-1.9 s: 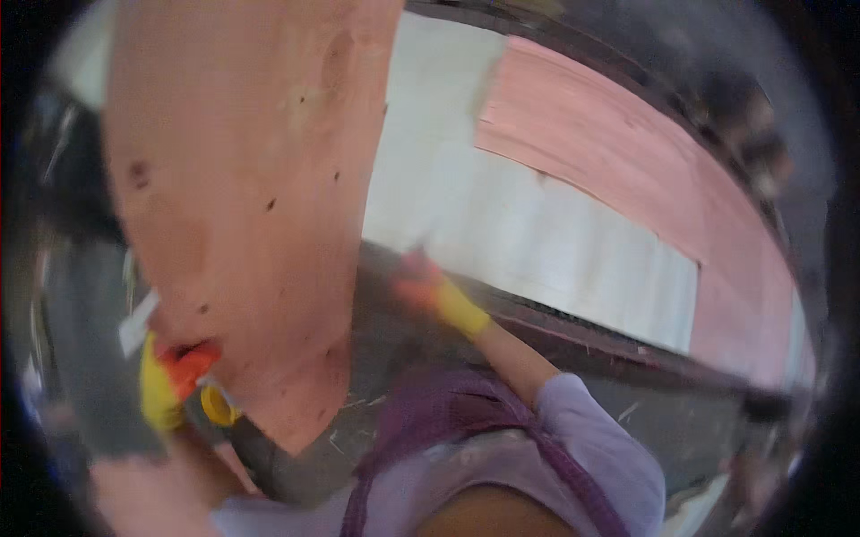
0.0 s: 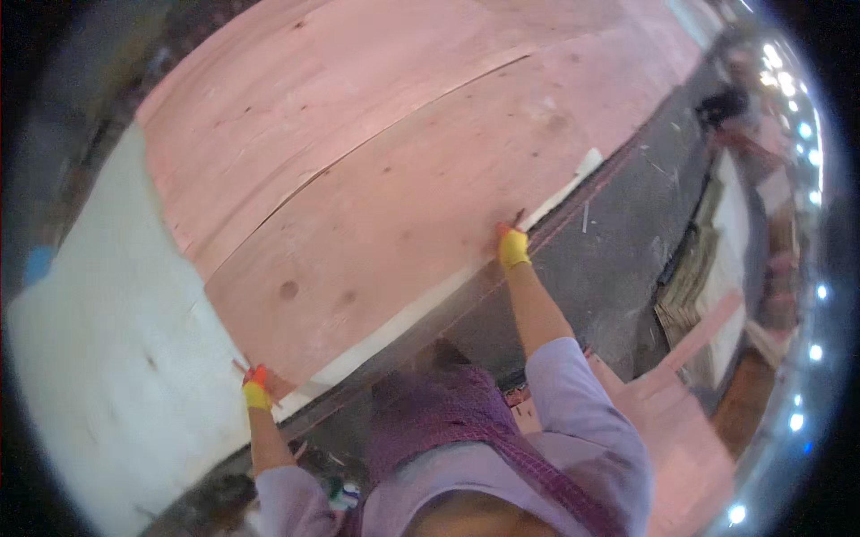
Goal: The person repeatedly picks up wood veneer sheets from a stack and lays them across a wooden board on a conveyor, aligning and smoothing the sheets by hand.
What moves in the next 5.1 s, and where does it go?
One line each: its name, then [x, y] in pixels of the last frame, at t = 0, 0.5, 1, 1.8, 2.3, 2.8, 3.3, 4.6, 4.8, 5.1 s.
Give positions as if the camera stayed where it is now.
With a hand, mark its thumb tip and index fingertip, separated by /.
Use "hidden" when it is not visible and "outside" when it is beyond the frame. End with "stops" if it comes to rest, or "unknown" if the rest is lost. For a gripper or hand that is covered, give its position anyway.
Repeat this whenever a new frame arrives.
knotty pink-brown veneer sheet: [403, 215] [370, 237] [402, 202] [406, 185] stops
metal utility knife: [517, 220] [485, 222] [519, 245] [604, 310] [634, 245] [574, 155] [567, 156] [645, 372] [649, 366] [692, 339]
small veneer scrap: [250, 373] [245, 386] [268, 356] [564, 328] [607, 264] [561, 166] [561, 167] hidden hidden hidden
left hand: [249, 384]/[247, 385] [254, 383]/[255, 388] [299, 338]/[296, 328] [544, 336]/[540, 333] [586, 285]/[573, 265] [575, 217]/[567, 191] [567, 203]/[560, 176] [547, 184]/[549, 172] [633, 201]/[627, 187] [706, 269]/[703, 260]
right hand: [481, 226]/[478, 227] [480, 237]/[482, 236] [524, 254]/[521, 243] [591, 318]/[582, 316] [626, 251]/[621, 252] [567, 156]/[565, 160] [565, 162]/[566, 171] [654, 361]/[647, 363] [658, 359]/[650, 362] [702, 332]/[698, 331]

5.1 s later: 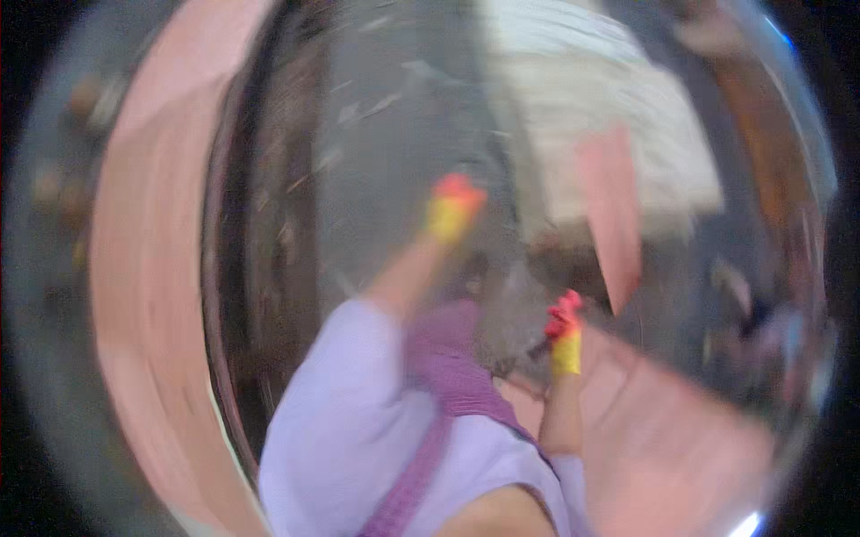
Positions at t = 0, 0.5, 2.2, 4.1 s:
long pink veneer strip: [607, 215] [607, 215] [801, 240] [279, 407]
left hand: [482, 201]/[468, 187] [547, 155]/[522, 141] [727, 185]/[729, 154] [226, 493]/[219, 488]
right hand: [567, 310]/[570, 296] [637, 164]/[636, 158] [826, 237]/[825, 230] outside

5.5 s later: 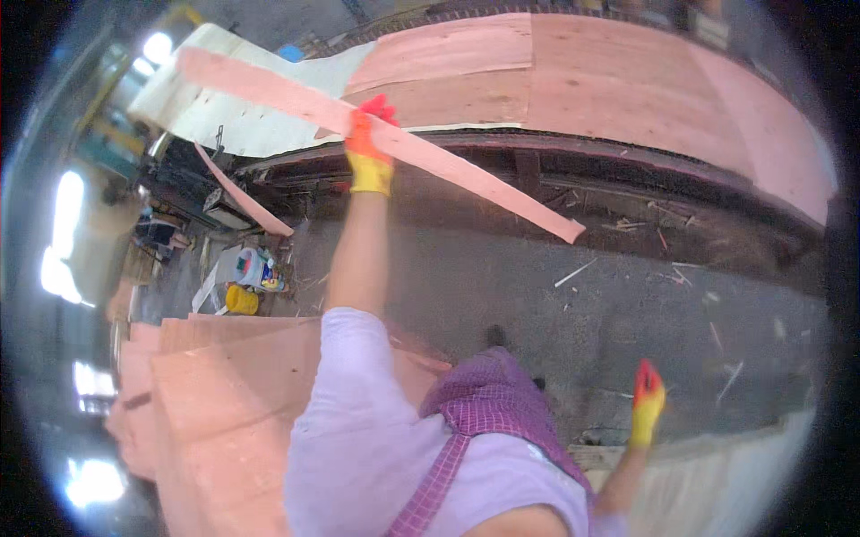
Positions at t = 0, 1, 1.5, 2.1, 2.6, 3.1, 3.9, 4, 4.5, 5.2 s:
metal utility knife: hidden [501, 166] [471, 138] [451, 138] [457, 154] hidden hidden hidden hidden hidden
long pink veneer strip: [396, 141] [435, 179] [437, 154] [429, 160] [429, 168] [436, 152] [454, 158] [444, 151] [460, 142] [471, 134]
left hand: [360, 112]/[371, 102] [368, 176]/[350, 153] [362, 153]/[350, 133] [358, 155]/[352, 140] [363, 158]/[356, 145] [362, 165]/[350, 157] [375, 171]/[358, 163] [367, 170]/[352, 161] [372, 162]/[367, 161] [379, 161]/[381, 164]
right hand: [641, 374]/[644, 366] [513, 136]/[507, 147] [483, 115]/[477, 126] [457, 124]/[455, 131] [469, 140]/[464, 144] [459, 147]/[461, 152] [470, 156]/[471, 162] [462, 149]/[462, 156] [442, 176]/[449, 186] [277, 304]/[281, 309]

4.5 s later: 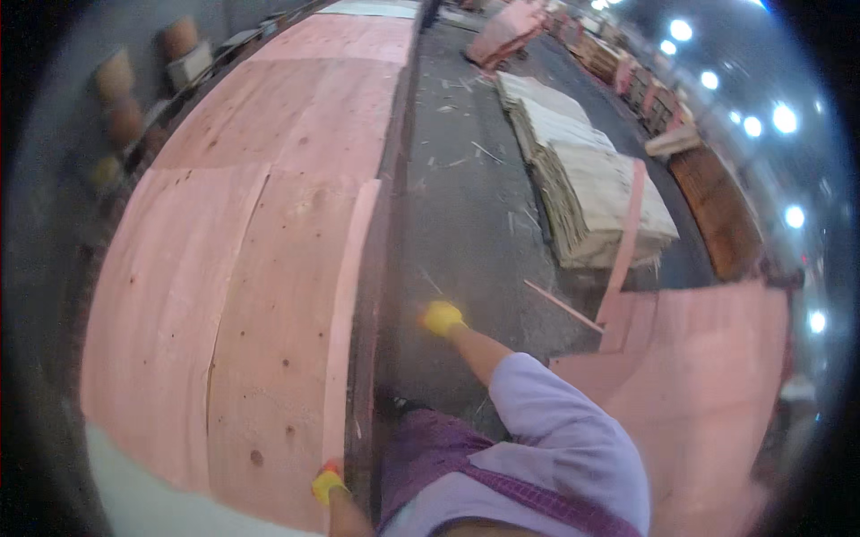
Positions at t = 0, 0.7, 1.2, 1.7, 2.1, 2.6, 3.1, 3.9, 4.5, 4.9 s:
metal utility knife: hidden hidden [654, 524] [690, 527] [684, 523] [668, 516] [672, 484] hidden hidden hidden
long pink veneer strip: [345, 309] [344, 328] stops
wide pink veneer sheet: [685, 416] [685, 416] [685, 416] [685, 416] [682, 423] [679, 407] [670, 403] [662, 404] [651, 449] [595, 388]
left hand: [333, 467]/[327, 479] [331, 457]/[329, 459] [395, 427]/[400, 426] [634, 486]/[644, 471] [669, 510]/[685, 486] [662, 485]/[665, 479] [645, 483]/[649, 479] [644, 509]/[658, 495] outside outside
right hand: [421, 320]/[428, 317] [573, 520]/[571, 517] [658, 522]/[665, 516] [692, 531]/[689, 534] [684, 516]/[680, 523] [671, 513]/[676, 505] [674, 480]/[669, 473] [624, 469]/[625, 457] [580, 478]/[569, 472] [568, 433]/[556, 423]

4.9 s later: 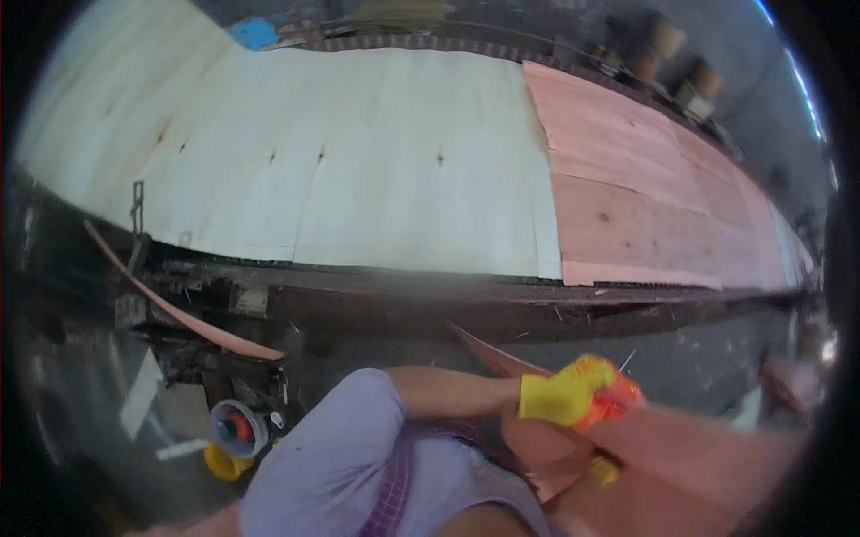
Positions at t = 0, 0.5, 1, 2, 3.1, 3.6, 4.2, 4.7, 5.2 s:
metal utility knife: hidden hidden hidden [484, 165] [484, 181] [474, 184] [464, 172] [470, 167] [461, 304]
wide pink veneer sheet: [658, 463] [425, 123] [378, 128] [436, 99] [427, 108] [438, 106] [440, 98] [458, 93] [610, 175]
left hand: [608, 417]/[635, 399] [276, 130]/[279, 121] [262, 188]/[269, 190] [304, 172]/[307, 174] [324, 164]/[328, 165] [314, 159]/[320, 164] [299, 165]/[305, 171] [355, 240]/[364, 200] [367, 212]/[376, 188]
right hand: [634, 452]/[635, 442] [498, 138]/[513, 109] [406, 241]/[416, 234] [485, 150]/[484, 158] [481, 169]/[480, 174] [478, 168]/[477, 176] [470, 157]/[467, 164] [466, 162]/[468, 166] [473, 303]/[471, 292]

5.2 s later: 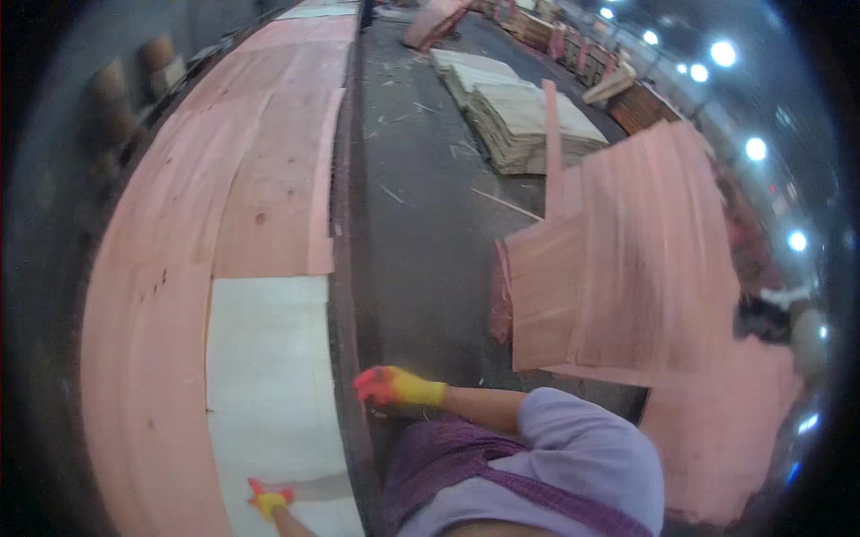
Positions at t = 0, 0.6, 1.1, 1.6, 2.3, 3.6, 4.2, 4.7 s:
metal utility knife: [376, 396] [635, 306] [721, 251] [718, 247] [657, 253] [623, 298] [675, 310] [606, 324]
streaked pink veneer sheet: [645, 248] [645, 248] [635, 268] [629, 280] [641, 251] [549, 244] [552, 202] [327, 256]
left hand: [284, 493]/[255, 485] [326, 424]/[317, 416] [367, 376]/[366, 379] [407, 351]/[405, 357] [634, 208]/[632, 214] [562, 235]/[570, 227] [630, 208]/[630, 202] [588, 381]/[586, 378]
right hand: [373, 384]/[360, 386] [596, 348]/[593, 346] [717, 252]/[726, 250] [718, 248]/[720, 250] [650, 247]/[651, 243] [616, 305]/[623, 281] [670, 310]/[671, 284] [601, 315]/[590, 307]

